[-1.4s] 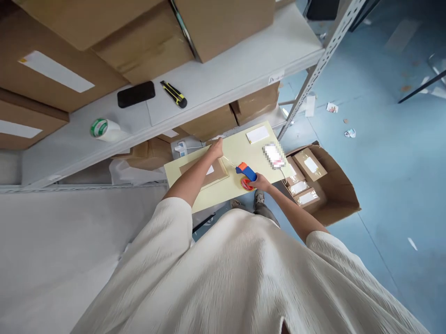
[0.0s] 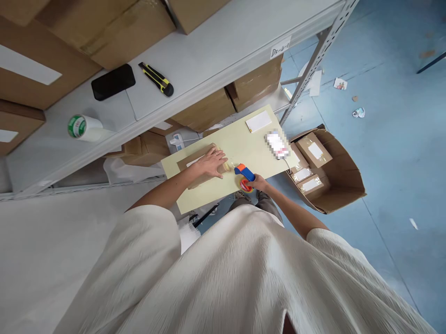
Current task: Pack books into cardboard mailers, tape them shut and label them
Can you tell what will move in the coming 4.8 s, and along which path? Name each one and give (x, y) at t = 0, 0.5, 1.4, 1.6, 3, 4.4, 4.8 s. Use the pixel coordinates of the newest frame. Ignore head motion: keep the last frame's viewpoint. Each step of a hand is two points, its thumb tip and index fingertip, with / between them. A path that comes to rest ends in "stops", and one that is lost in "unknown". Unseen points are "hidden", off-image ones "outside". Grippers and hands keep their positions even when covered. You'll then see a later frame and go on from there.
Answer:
small brown cardboard mailer: (203, 164) (208, 162) (212, 156) (212, 157) (197, 159) (207, 149) (207, 148)
left hand: (224, 177)/(229, 162) (229, 155)/(226, 142) (234, 167)/(229, 145) (234, 177)/(235, 156) (221, 162)/(214, 143) (228, 160)/(223, 141) (231, 161)/(226, 145)

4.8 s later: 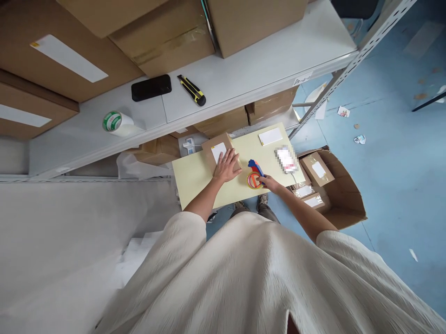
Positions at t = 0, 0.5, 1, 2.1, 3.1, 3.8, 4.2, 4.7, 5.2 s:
orange and blue tape dispenser: (255, 173) (253, 175) (256, 180) hidden (256, 182) (252, 113) (232, 74) stops
small brown cardboard mailer: (222, 155) (219, 157) (217, 159) (218, 161) (218, 161) (217, 167) (216, 168) (216, 167) (213, 169)
left hand: (242, 170)/(239, 154) (242, 162)/(234, 148) (240, 152)/(226, 143) (238, 156)/(228, 145) (237, 154)/(226, 144) (218, 168)/(215, 157) (212, 179)/(212, 170) (211, 177)/(209, 167) (204, 170)/(192, 161)

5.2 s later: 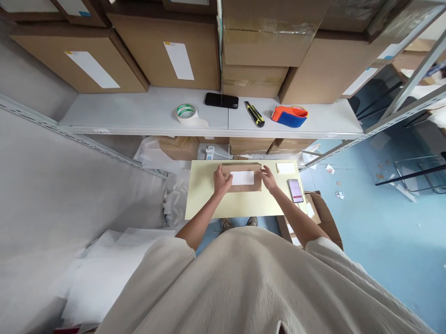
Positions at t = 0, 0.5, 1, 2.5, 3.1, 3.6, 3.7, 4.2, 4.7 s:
white adhesive label: (286, 168) (286, 168) (286, 168) (286, 168) (286, 168) (285, 165) (282, 166) (271, 168) (267, 168)
left hand: (230, 176)/(221, 166) (225, 185)/(220, 177) (240, 191)/(236, 176) (278, 185)/(278, 183) (283, 180)/(282, 178) (278, 161)/(278, 164) (274, 162)/(275, 165) (268, 163)/(269, 165) (264, 164)/(265, 164)
right hand: (257, 170)/(262, 165) (256, 181)/(261, 177) (242, 190)/(245, 176) (293, 173)/(287, 167) (295, 168)/(289, 167) (285, 176)/(277, 175) (286, 174)/(278, 171) (280, 172)/(276, 162) (278, 176)/(274, 163)

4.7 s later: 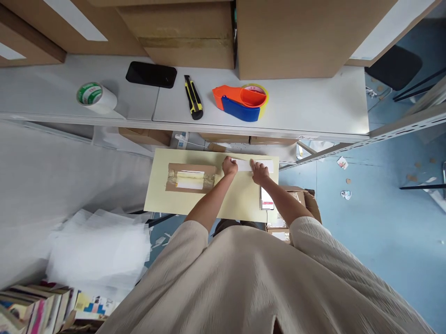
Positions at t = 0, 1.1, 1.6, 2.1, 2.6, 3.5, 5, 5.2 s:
white adhesive label: (242, 165) (208, 162) (155, 173) (143, 174) (146, 179) (138, 181) (82, 207) (78, 206)
left hand: (234, 161)/(235, 161) (201, 174)/(205, 170) (154, 191)/(161, 185) (141, 198)/(147, 192) (141, 200)/(151, 195) (126, 201)/(137, 195) (37, 223)/(52, 224) (50, 217)/(64, 217)
right hand: (253, 176)/(251, 160) (200, 175)/(208, 175) (137, 201)/(157, 195) (125, 205)/(146, 197) (129, 208)/(145, 201) (126, 204)/(137, 199) (96, 202)/(94, 195) (88, 212)/(86, 202)

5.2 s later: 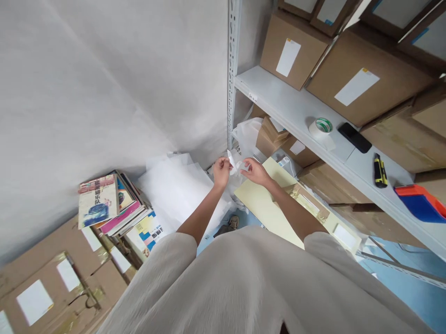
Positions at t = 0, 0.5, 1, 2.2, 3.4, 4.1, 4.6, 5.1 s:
small brown cardboard mailer: (308, 204) (308, 204) (308, 204) (308, 204) (307, 205) (307, 210) (348, 252) outside
white adhesive label: (231, 160) (280, 172) (321, 190) (303, 203) (302, 203) (303, 209) (338, 244) outside
left hand: (228, 157)/(229, 162) (273, 167)/(272, 167) (309, 188)/(304, 181) (294, 197)/(296, 195) (285, 202)/(289, 189) (286, 208)/(293, 194) (312, 239)/(329, 225) (348, 327)/(375, 321)
right hand: (241, 171)/(241, 163) (288, 178)/(286, 178) (335, 202)/(333, 208) (312, 213)/(311, 212) (313, 221)/(322, 217) (309, 226)/(312, 227) (345, 271)/(361, 272) unknown

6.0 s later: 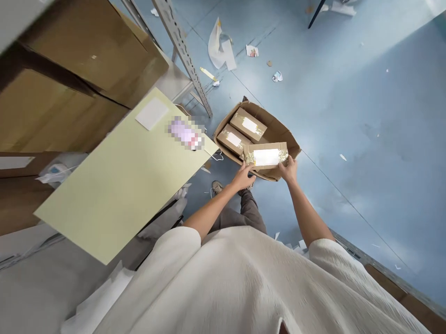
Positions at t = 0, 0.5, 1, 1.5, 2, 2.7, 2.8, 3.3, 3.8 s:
small brown cardboard mailer: (266, 156) (279, 146) (265, 140) (267, 142) (267, 142) hidden hidden hidden hidden
white adhesive label: (266, 157) (279, 147) (266, 140) (268, 142) (268, 142) hidden hidden hidden hidden
left hand: (255, 177)/(254, 165) (268, 155)/(270, 150) (258, 151)/(259, 147) (256, 155)/(260, 151) (225, 163)/(230, 153) (153, 228)/(149, 217) (154, 240)/(149, 229) (155, 304)/(148, 296) outside

